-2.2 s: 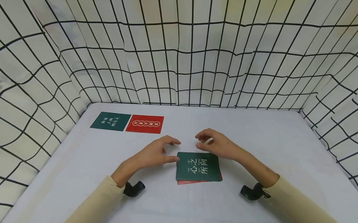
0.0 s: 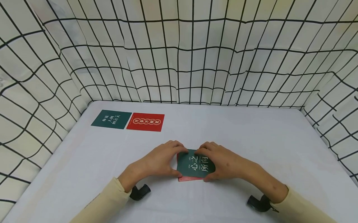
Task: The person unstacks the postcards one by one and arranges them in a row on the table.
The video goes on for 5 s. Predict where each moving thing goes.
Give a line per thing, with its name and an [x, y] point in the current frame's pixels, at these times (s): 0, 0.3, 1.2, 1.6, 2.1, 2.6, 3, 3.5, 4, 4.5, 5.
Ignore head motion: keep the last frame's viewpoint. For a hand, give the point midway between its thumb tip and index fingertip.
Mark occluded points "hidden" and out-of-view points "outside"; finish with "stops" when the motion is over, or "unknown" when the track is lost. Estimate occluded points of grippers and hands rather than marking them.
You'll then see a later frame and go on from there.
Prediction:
green postcard with large 心之所向 characters: [198, 164] [198, 162] [195, 151] [193, 148] [191, 142] [191, 137] [189, 132] [186, 129] [183, 127] [181, 126] [180, 126]
left hand: [178, 163] [178, 163] [180, 154] [178, 151] [177, 144] [173, 139] [170, 135] [167, 127] [165, 126] stops
right hand: [192, 166] [192, 165] [189, 156] [188, 152] [189, 146] [187, 141] [185, 136] [184, 134] [181, 131] [178, 130] [177, 129]

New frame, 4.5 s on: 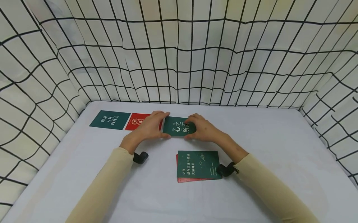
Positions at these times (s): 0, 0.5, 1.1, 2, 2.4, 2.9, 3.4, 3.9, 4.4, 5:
left hand: [163, 125] [164, 125] [164, 126] [165, 127] [171, 132] [176, 142] [176, 150] [178, 154] [179, 160] [180, 165]
right hand: [178, 131] [177, 130] [177, 130] [182, 131] [187, 134] [192, 139] [197, 145] [199, 149] [199, 160] [197, 169]

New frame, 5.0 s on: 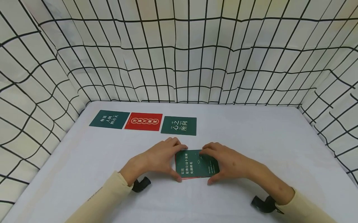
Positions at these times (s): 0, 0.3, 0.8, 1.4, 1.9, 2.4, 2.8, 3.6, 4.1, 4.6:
green postcard with small text and a drawing: [197, 164] [197, 164] [198, 163] [198, 163] [197, 161] [198, 158] [198, 154] [199, 140] [199, 135] [200, 129]
left hand: [178, 163] [178, 164] [179, 164] [179, 163] [180, 162] [179, 158] [179, 154] [179, 141] [180, 137] [180, 133]
right hand: [195, 167] [196, 166] [196, 165] [197, 164] [196, 163] [197, 161] [196, 156] [202, 134] [206, 126] [209, 123]

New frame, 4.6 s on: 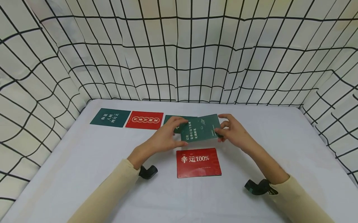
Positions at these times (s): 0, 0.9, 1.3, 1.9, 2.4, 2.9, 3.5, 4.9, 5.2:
green postcard with small text and a drawing: [201, 128] [202, 124] [203, 121] [205, 116] [206, 116] [207, 115] [212, 117] [216, 125] [216, 126]
left hand: [181, 132] [182, 127] [184, 125] [183, 118] [184, 118] [185, 117] [190, 118] [193, 127] [193, 128]
right hand: [210, 122] [210, 121] [212, 119] [215, 116] [216, 116] [217, 116] [222, 118] [224, 128] [224, 128]

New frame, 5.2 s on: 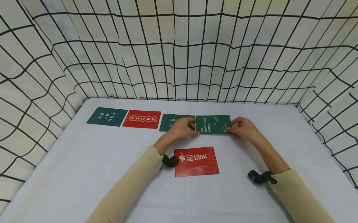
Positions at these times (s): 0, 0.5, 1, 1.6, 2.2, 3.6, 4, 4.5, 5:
left hand: [191, 127] [190, 127] [190, 127] [191, 131] [191, 140] [186, 157] stops
right hand: [222, 127] [221, 127] [222, 128] [222, 124] [208, 133] [197, 162] stops

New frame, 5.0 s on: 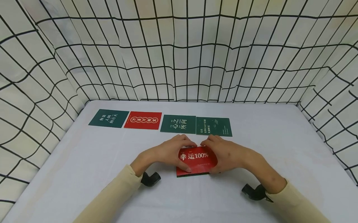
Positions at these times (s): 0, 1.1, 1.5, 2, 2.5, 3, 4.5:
red 幸运100% postcard: [197, 160] [203, 137] [206, 132] [209, 126] [209, 124] [210, 120] [221, 113]
left hand: [186, 157] [188, 137] [190, 132] [192, 128] [192, 126] [194, 123] [199, 117]
right hand: [198, 160] [206, 135] [213, 122] [216, 118] [215, 117] [218, 114] [230, 108]

